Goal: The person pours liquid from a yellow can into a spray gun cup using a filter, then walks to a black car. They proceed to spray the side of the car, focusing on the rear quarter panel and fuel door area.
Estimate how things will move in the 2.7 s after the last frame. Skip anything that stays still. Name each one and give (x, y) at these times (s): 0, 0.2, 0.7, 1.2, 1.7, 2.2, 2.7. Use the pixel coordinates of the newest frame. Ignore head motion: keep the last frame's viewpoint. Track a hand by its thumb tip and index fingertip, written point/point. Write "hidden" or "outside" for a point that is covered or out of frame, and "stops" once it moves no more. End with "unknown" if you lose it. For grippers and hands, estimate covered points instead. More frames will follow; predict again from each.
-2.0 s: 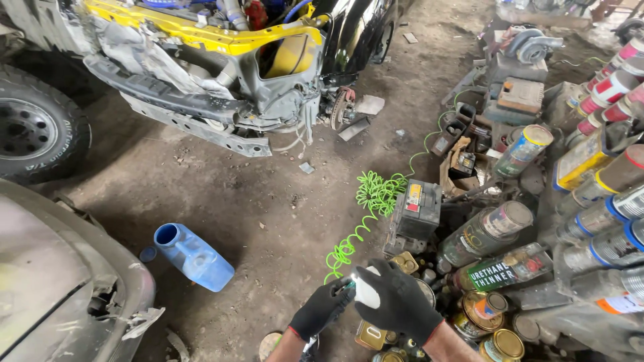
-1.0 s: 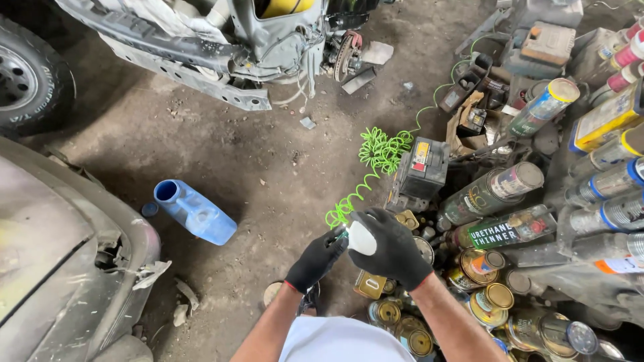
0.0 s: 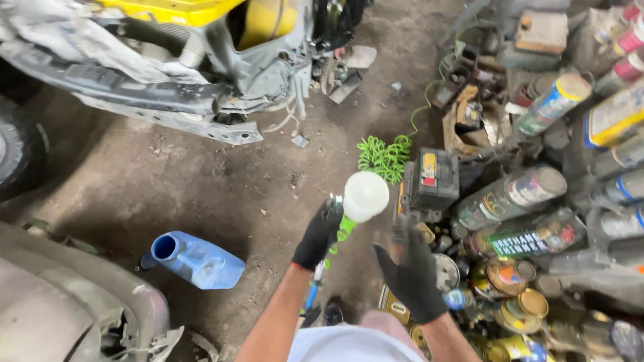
teal spray gun with white cup: (357, 203) (368, 163) (415, 121) (448, 61) (487, 3) outside outside
green coiled air hose: (380, 163) (403, 150) (386, 180) (393, 119) (405, 54) outside outside
left hand: (342, 208)/(344, 203) (360, 175)/(358, 168) (414, 135)/(415, 124) (441, 64)/(433, 66) (421, 37)/(414, 44) outside/(459, 3) outside
right hand: (373, 248)/(397, 217) (352, 234)/(372, 206) (401, 166)/(404, 155) (418, 90)/(426, 86) (460, 18)/(458, 29) outside outside

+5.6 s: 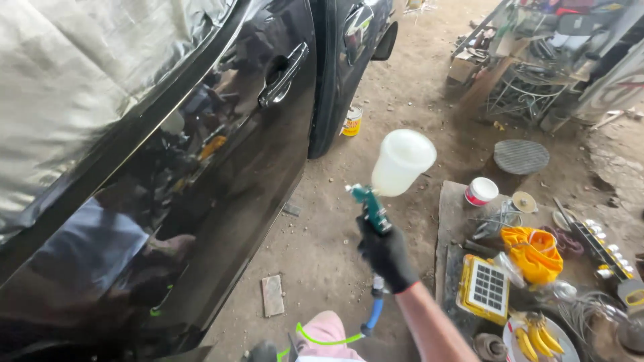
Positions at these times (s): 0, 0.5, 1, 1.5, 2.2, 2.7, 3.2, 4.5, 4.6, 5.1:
teal spray gun with white cup: (384, 187) (405, 102) (407, 53) (439, 36) (428, 16) (416, 13) (418, 15) (412, 21) (409, 23) (409, 15)
green coiled air hose: hidden hidden hidden (417, 85) (421, 101) (452, 69) (457, 68) (448, 66) (448, 65) (386, 215)
black fuel door: (356, 28) (356, 28) (356, 28) (359, 28) (377, 37) (384, 31) stops
right hand: (361, 223)/(361, 228) (393, 135)/(390, 140) (404, 78)/(402, 78) (439, 57)/(435, 57) (441, 34)/(437, 38) (427, 28)/(422, 25) (432, 30)/(427, 29) (427, 35)/(420, 35) (425, 36)/(419, 37) (430, 25)/(422, 27)

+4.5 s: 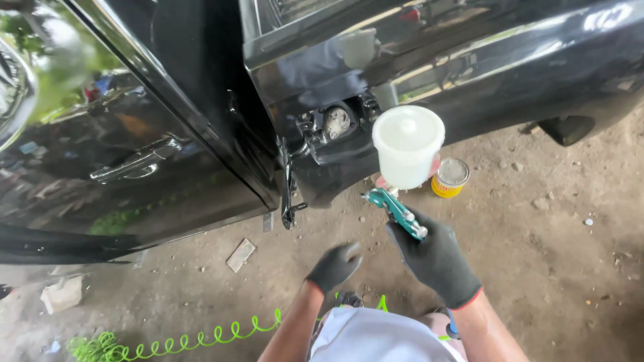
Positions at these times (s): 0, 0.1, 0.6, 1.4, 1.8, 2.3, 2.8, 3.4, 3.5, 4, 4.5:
teal spray gun with white cup: (401, 181) (394, 179) (365, 178) (378, 204) (379, 180) (409, 194) (436, 193) (454, 197) (458, 197) (478, 191) (478, 194)
green coiled air hose: (206, 337) (209, 335) (227, 330) (238, 326) (240, 335) (244, 345) (251, 327) (258, 326) (256, 326) (266, 330) (272, 342)
left hand: (357, 257)/(355, 244) (348, 280)/(346, 274) (338, 328)/(330, 332) (332, 349)/(330, 355) (401, 276)/(401, 259) (436, 284)/(439, 274) (448, 290)/(453, 280) (454, 289)/(458, 277) (454, 288)/(460, 276) (467, 284)/(473, 276) (463, 284)/(472, 274)
right hand: (391, 228)/(394, 214) (388, 227)/(390, 214) (383, 226)/(380, 212) (401, 245)/(393, 230) (384, 228)/(380, 212) (412, 245)/(409, 222) (433, 245)/(432, 228) (447, 245)/(448, 226) (449, 247)/(449, 228) (465, 241)/(464, 229) (466, 242)/(466, 224)

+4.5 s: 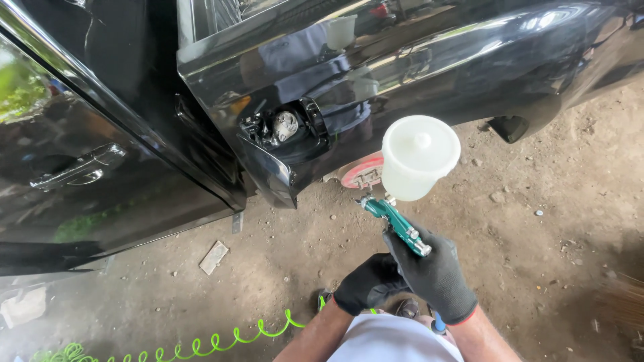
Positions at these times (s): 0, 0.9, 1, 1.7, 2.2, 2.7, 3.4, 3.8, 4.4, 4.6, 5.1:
teal spray gun with white cup: (401, 193) (407, 192) (406, 194) (403, 197) (400, 194) (320, 185) (291, 193) (344, 201) (321, 185) (327, 191) (351, 172)
green coiled air hose: (216, 342) (202, 334) (202, 328) (204, 331) (244, 338) (224, 317) (198, 294) (192, 291) (184, 295) (186, 291) (182, 314)
black fuel door: (269, 171) (269, 171) (269, 171) (269, 171) (265, 169) (228, 177) (210, 179) (208, 183) (211, 182) (212, 182) (214, 171)
left hand: (402, 277)/(411, 267) (410, 281)/(417, 272) (411, 285)/(418, 274) (408, 288)/(415, 278) (317, 213)/(294, 187) (271, 233)/(254, 214) (257, 249)/(242, 232) (251, 255)/(242, 235) (252, 253)/(237, 238) (255, 251)/(240, 235) (243, 210)/(245, 201)
right hand: (389, 238)/(391, 221) (394, 236)/(398, 219) (394, 237)/(398, 220) (392, 242)/(396, 225) (388, 241)/(386, 231) (312, 228)/(316, 219) (278, 234)/(285, 221) (313, 227)/(325, 212) (290, 216)/(302, 204) (296, 224)/(306, 209) (329, 212)/(337, 190)

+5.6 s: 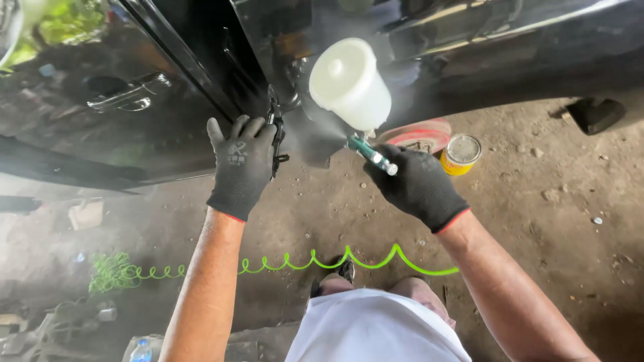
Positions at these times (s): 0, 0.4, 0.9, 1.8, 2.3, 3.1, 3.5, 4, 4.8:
teal spray gun with white cup: (364, 125) (385, 107) (389, 133) (371, 143) (337, 165) (440, 170) (460, 166) (387, 104) outside
green coiled air hose: (266, 263) (281, 249) (277, 265) (217, 254) (192, 248) (272, 237) (292, 249) (338, 258) (303, 258)
black fuel door: (275, 136) (274, 133) (276, 132) (262, 129) (257, 118) (321, 83) (328, 78) (329, 89) (329, 89)
left hand: (268, 141)/(272, 128) (266, 151)/(250, 123) (266, 167)/(261, 148) (257, 178)/(259, 166) (247, 169)/(257, 160) (344, 103)/(349, 102) (364, 73)/(367, 73) (322, 251)/(317, 258) (269, 246)/(253, 255)
right hand: (370, 168)/(375, 156) (372, 156)/(379, 130) (374, 180)/(378, 156) (345, 184)/(356, 169) (311, 201)/(323, 191) (391, 202)/(400, 197) (411, 207)/(418, 201) (340, 181)/(354, 166) outside

